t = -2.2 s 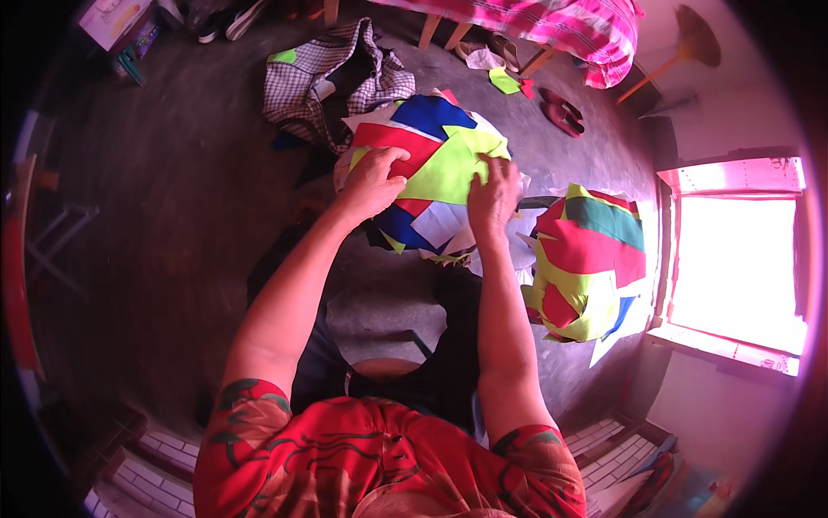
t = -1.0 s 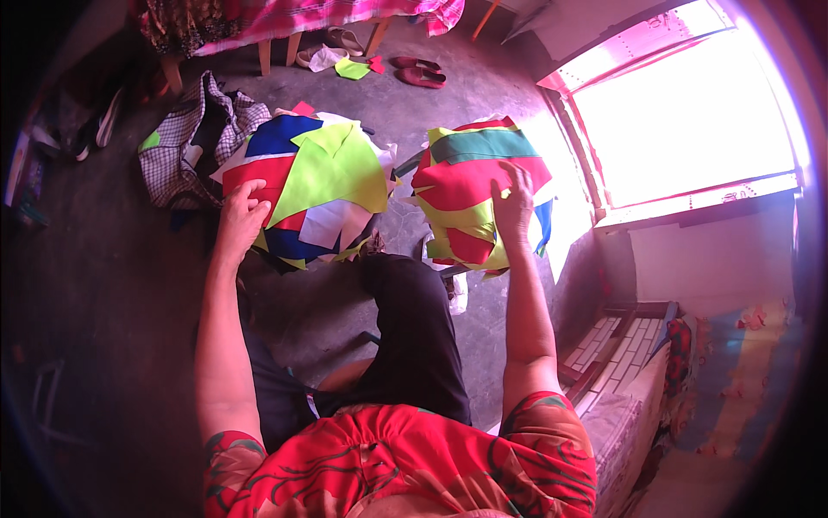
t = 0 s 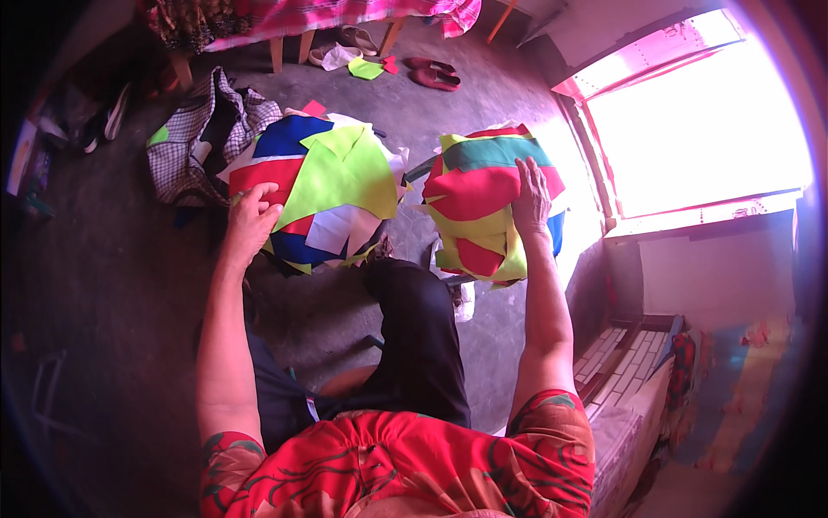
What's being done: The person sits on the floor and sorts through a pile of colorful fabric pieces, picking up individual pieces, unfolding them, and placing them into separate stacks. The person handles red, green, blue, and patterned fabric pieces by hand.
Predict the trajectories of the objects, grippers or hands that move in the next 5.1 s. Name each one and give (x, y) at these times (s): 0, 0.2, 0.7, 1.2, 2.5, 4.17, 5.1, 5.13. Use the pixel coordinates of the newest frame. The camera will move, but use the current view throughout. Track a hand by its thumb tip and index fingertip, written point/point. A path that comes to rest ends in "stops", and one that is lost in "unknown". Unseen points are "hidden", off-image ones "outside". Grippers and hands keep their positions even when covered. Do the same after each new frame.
long red fabric piece: (486, 190) (482, 191) (476, 187) (475, 183) (552, 173) (188, 219) (219, 213) (223, 213)
large lime green fabric piece: hidden hidden hidden hidden (593, 148) (264, 181) (254, 177) (256, 179)
left hand: (279, 207)/(276, 187) (277, 208)/(274, 189) (278, 209)/(274, 189) (279, 211)/(275, 191) (289, 214)/(286, 195) (218, 193)/(243, 161) (226, 179)/(263, 154) (228, 180)/(265, 155)
right hand: (521, 186)/(520, 161) (515, 180)/(506, 154) (498, 176)/(490, 148) (501, 171)/(484, 151) (619, 154)/(635, 139) (365, 174)/(354, 163) (272, 273)/(272, 199) (272, 271)/(272, 200)

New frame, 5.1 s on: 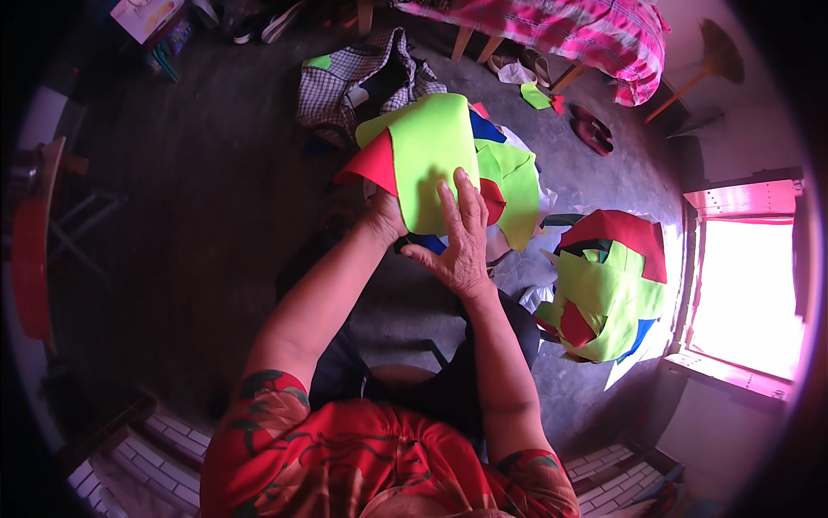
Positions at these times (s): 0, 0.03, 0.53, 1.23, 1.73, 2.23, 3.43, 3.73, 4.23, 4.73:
long red fabric piece: (375, 164) (380, 167) (391, 174) (388, 158) (311, 141) (296, 139) stops
teal fabric strip: hidden hidden hidden (439, 143) (333, 102) (315, 97) (326, 98) stops
large lime green fabric piece: (432, 153) (432, 155) (435, 151) (501, 209) (485, 205) (490, 30) (470, 127) (482, 138) (481, 144) (471, 134)
left hand: (402, 138)/(444, 135) (403, 141)/(446, 137) (402, 146)/(445, 141) (370, 123)/(409, 107) (289, 112)/(320, 94) (270, 119)/(297, 97) (277, 119)/(309, 98) (293, 103)/(336, 82) (277, 119)/(304, 97) (274, 123)/(295, 105)
right hand: (405, 248)/(444, 183) (405, 247)/(443, 183) (451, 213)/(446, 190) (551, 201)/(535, 187) (549, 199)/(545, 183) (594, 74)/(574, 48) (518, 155)/(539, 117) (518, 173)/(530, 145) (518, 173)/(528, 167) (461, 152)/(472, 146)

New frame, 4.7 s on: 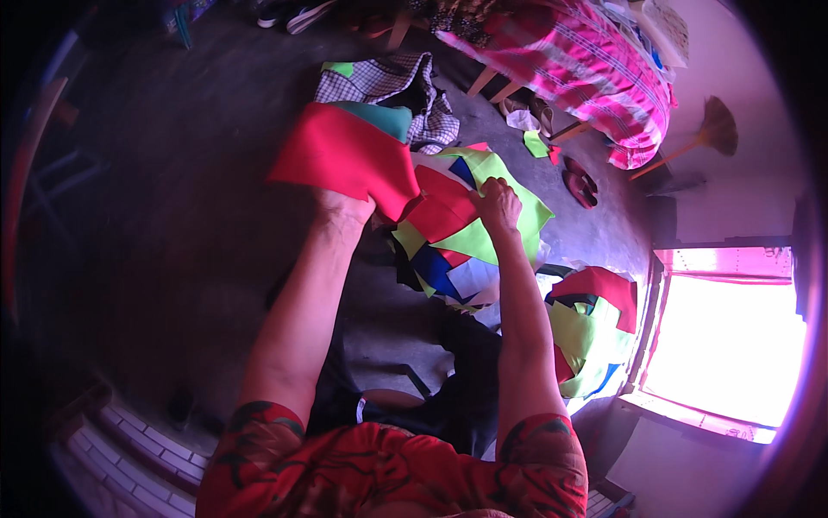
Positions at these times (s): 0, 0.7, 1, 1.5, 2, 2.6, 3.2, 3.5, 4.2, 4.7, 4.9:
long red fabric piece: (347, 155) (353, 159) (348, 159) (350, 157) (359, 164) (395, 177) (423, 190) (448, 212) (437, 208) (456, 203) (455, 206)
teal fabric strip: (380, 119) (386, 121) (381, 119) (379, 120) (399, 130) (437, 150) (472, 173) (502, 208) (486, 192) (506, 195) (499, 197)
large lime green fabric piece: (507, 189) (507, 187) (502, 180) (498, 184) (501, 197) (537, 210) stops
left hand: (324, 132)/(347, 118) (324, 135)/(354, 119) (324, 135)/(349, 120) (325, 130)/(355, 115) (344, 134)/(371, 121) (375, 143)/(406, 128) (411, 158)/(446, 151) (442, 179)/(475, 177) (430, 172)/(452, 171) (410, 141)/(442, 137) (411, 139)/(446, 136)
right hand: (476, 194)/(486, 190) (480, 187)/(487, 185) (486, 193)/(491, 192) (479, 223)/(488, 203) (520, 244)/(525, 235) (481, 239)/(498, 216) (518, 239)/(492, 219) (527, 245)/(481, 218) (492, 240)/(479, 222) (518, 234)/(522, 219) (504, 237)/(510, 220)

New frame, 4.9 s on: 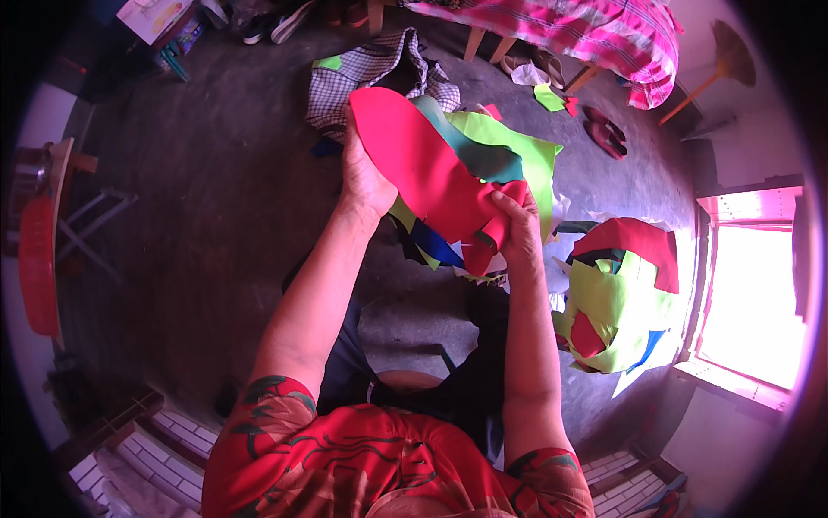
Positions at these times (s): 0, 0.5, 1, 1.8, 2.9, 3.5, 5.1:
long red fabric piece: (427, 168) (433, 187) (430, 181) (398, 174) (400, 179) (404, 180) (422, 178)
teal fabric strip: (474, 149) (462, 156) (468, 157) (439, 160) (467, 171) (490, 176) (479, 176)
left hand: (352, 110)/(399, 98) (422, 137)/(423, 130) (417, 131)/(419, 124) (359, 114)/(360, 108) (368, 123)/(367, 121) (385, 140)/(385, 129) (347, 116)/(350, 110)
right hand: (496, 193)/(502, 174) (476, 202)/(479, 178) (494, 189)/(489, 173) (481, 223)/(487, 214) (546, 199)/(548, 188) (572, 205)/(583, 194) (529, 219)/(526, 209)

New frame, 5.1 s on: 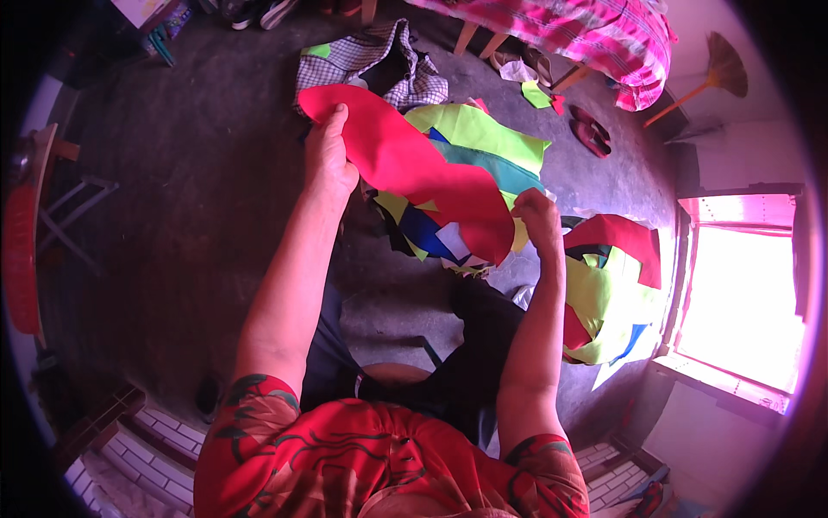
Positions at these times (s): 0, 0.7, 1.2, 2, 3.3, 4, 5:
long red fabric piece: (414, 168) (416, 170) (427, 180) (453, 210) (452, 211) (449, 212) (457, 211)
left hand: (341, 103)/(344, 97) (353, 105)/(355, 100) (364, 115)/(360, 108) (381, 182)/(373, 171) (422, 207)/(414, 193) stops
right hand: (517, 213)/(515, 203) (489, 218)/(501, 209) (540, 212)/(543, 211) (553, 219)/(559, 209) (511, 203)/(518, 190) (510, 209)/(512, 200) (504, 188)/(503, 171)

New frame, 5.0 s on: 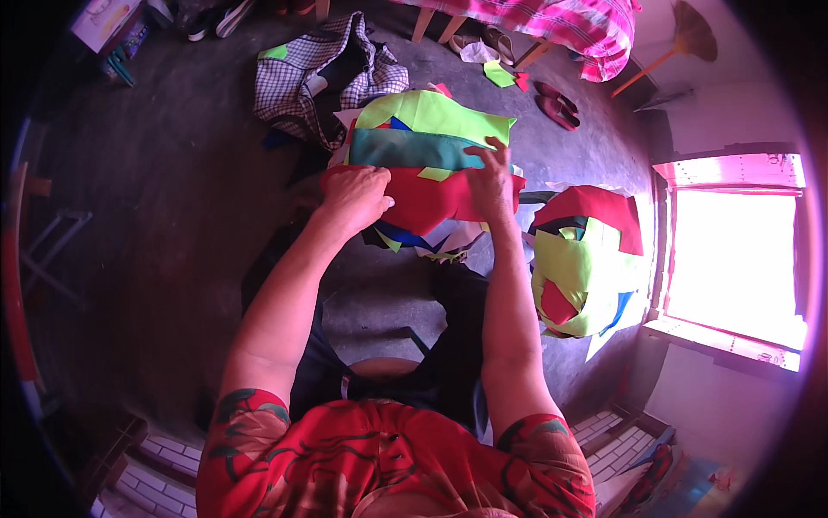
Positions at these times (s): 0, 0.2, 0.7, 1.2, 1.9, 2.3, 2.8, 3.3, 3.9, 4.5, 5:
smaller lime green fabric piece: (561, 260) (561, 260) (561, 260) (561, 260) (561, 260) (561, 260) (561, 260) (561, 260) (561, 260) (572, 266) (632, 306)
left hand: (388, 199)/(379, 186) (391, 201)/(382, 188) (397, 224)/(400, 199) (399, 226)/(402, 198) (399, 226)/(401, 198) (396, 225)/(399, 199) (396, 225)/(399, 198) (397, 221)/(400, 194) stops
right hand: (472, 170)/(470, 153) (492, 178)/(498, 166) (504, 175)/(512, 161) (501, 185)/(504, 173) (514, 181)/(527, 171) (478, 186)/(498, 173) (480, 188)/(512, 171) (515, 223)/(547, 190) (577, 290)/(600, 278) (586, 291)/(594, 271) (633, 314)/(640, 312)

